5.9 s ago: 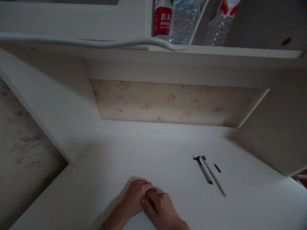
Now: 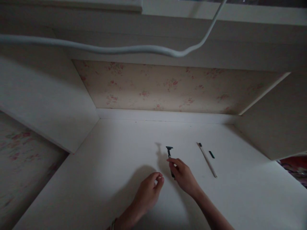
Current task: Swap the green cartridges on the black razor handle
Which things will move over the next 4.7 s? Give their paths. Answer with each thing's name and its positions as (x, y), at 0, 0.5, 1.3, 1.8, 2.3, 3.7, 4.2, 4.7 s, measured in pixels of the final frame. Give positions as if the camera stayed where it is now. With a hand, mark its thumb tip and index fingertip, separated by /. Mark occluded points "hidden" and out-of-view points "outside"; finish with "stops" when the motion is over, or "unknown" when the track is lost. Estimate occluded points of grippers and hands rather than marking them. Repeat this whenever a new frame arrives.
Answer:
black and silver razor: (170, 160) (155, 160) (117, 144) stops
white toothbrush: (207, 160) (207, 160) (205, 159) (161, 150) (127, 143) (123, 145) stops
green razor cartridge: (212, 155) (212, 155) (212, 155) (212, 155) (212, 155) (211, 155) (209, 153) (150, 146)
left hand: (162, 178)/(163, 177) (155, 177)/(156, 179) (116, 150)/(115, 154) (115, 153)/(113, 157) (114, 154)/(112, 158) (116, 153)/(112, 151) (123, 160)/(126, 155) (123, 159)/(126, 154)
right hand: (172, 163)/(167, 160) (154, 167)/(151, 165) (208, 164)/(206, 162) (164, 156)/(161, 151) (128, 152)/(127, 151) (216, 162)/(210, 154) (209, 155)/(208, 153) (152, 149)/(150, 144)

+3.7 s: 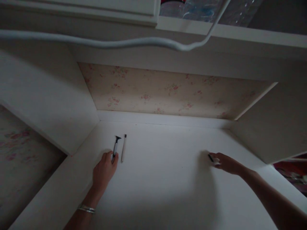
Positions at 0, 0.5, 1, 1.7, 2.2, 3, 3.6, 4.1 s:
green razor cartridge: (211, 158) (209, 156) (152, 148) (129, 146) stops
left hand: (117, 155)/(113, 152) (124, 162)/(127, 157) (124, 162)/(127, 156) (124, 162)/(128, 157) (123, 162)/(127, 157) (123, 162)/(124, 158) (154, 179)/(142, 189) (153, 179)/(144, 190)
right hand: (216, 165)/(209, 157) (209, 158)/(207, 157) (153, 152)/(151, 146) (129, 150)/(130, 145) (130, 152)/(131, 143) (162, 174)/(159, 174) (164, 172)/(160, 171) (162, 174)/(159, 173)

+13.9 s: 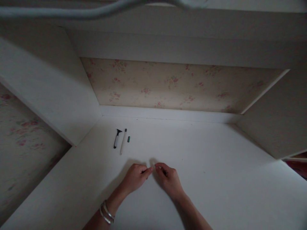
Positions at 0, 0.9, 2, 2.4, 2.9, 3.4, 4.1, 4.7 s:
left hand: (152, 168)/(146, 180) (152, 167)/(146, 180) (152, 168)/(146, 180) (153, 168)/(146, 180) (152, 168)/(145, 180) (153, 168)/(145, 180) (142, 162)/(137, 174) (118, 140)/(114, 143)
right hand: (158, 167)/(154, 167) (157, 167)/(154, 167) (157, 168)/(154, 168) (157, 167)/(153, 168) (157, 168)/(153, 168) (157, 167)/(153, 168) (173, 178)/(169, 177) (187, 193)/(181, 190)

